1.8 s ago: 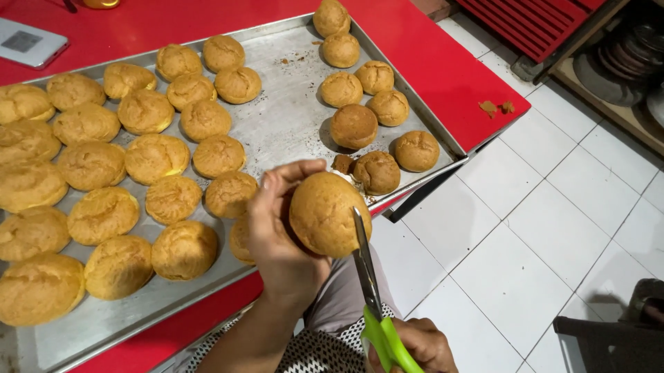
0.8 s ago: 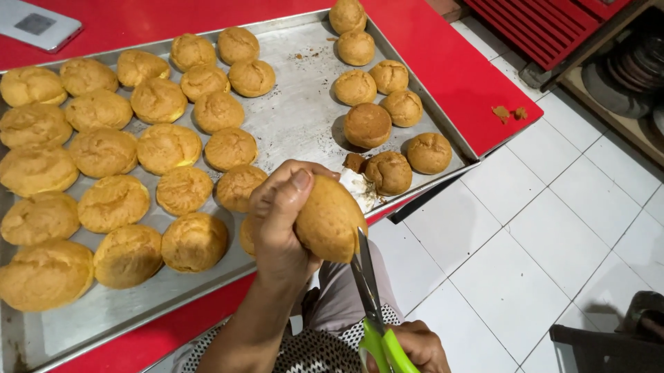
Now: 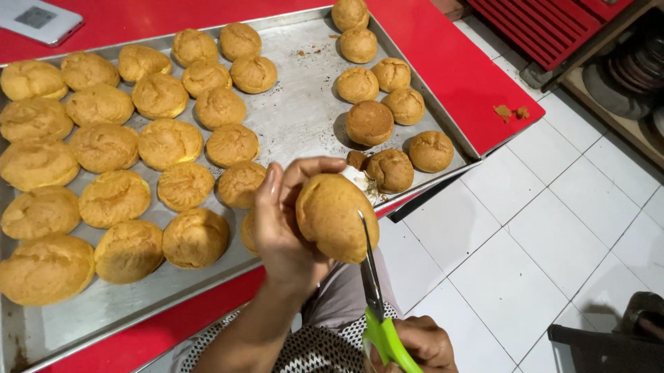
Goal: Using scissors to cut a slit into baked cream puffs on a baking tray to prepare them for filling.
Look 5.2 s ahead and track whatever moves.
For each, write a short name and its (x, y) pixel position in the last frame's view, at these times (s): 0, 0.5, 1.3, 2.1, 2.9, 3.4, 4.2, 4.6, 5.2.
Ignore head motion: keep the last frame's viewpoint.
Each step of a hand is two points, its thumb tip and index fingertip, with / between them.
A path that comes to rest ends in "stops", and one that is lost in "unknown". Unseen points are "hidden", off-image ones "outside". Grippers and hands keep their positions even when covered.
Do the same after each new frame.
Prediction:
golden baked cream puff: (336, 218) (333, 222) (335, 226) (319, 234) (314, 256) (381, 221) (374, 214) (360, 219) (300, 233)
green-handled scissors: (377, 309) (375, 315) (376, 311) (372, 326) (371, 328) (423, 300) (419, 288) (409, 295) (373, 326)
left hand: (280, 178)/(339, 169) (306, 191)/(329, 182) (317, 222)/(341, 176) (310, 202)/(309, 190) (294, 235)/(343, 219) (359, 295)/(366, 181) (373, 272)/(344, 176) (337, 274)/(338, 165) (288, 223)/(311, 179)
right hand: (384, 362)/(373, 356) (399, 357)/(372, 365) (379, 359)/(369, 345) (363, 355)/(362, 362) (365, 366)/(363, 365) (440, 350)/(409, 334) (453, 326)/(420, 329) (421, 355)/(399, 338) (400, 361)/(379, 372)

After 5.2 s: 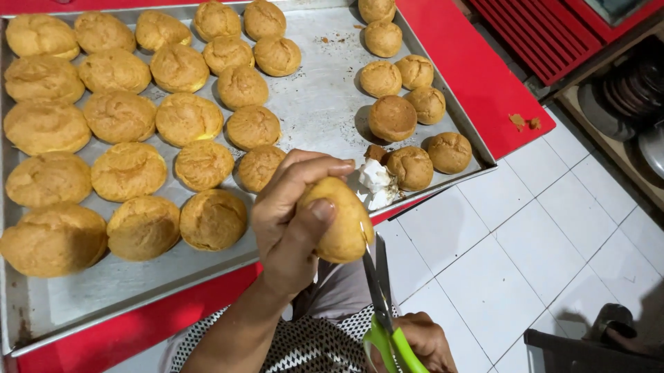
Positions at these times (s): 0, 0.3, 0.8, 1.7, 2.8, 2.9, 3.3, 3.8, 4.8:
golden baked cream puff: (336, 220) (329, 220) (343, 236) (339, 233) (321, 210) (321, 210) (327, 216) (331, 218) (340, 216)
green-handled scissors: (384, 319) (381, 323) (381, 320) (372, 311) (390, 320) (391, 321) (397, 316) (396, 308) (397, 317)
left hand: (328, 207)/(348, 167) (319, 208)/(342, 171) (349, 231)/(371, 187) (372, 279)/(365, 170) (311, 206)/(330, 184) (310, 207)/(332, 184) (309, 232)/(339, 186) (313, 221)/(339, 187) (313, 189)/(347, 186)
right hand: (413, 354)/(385, 365) (402, 354)/(380, 368) (411, 356)/(377, 364) (383, 364)/(370, 357) (396, 358)/(405, 358) (398, 356)/(405, 358) (409, 363)/(420, 364) (410, 362)/(412, 356) (400, 369)/(412, 365)

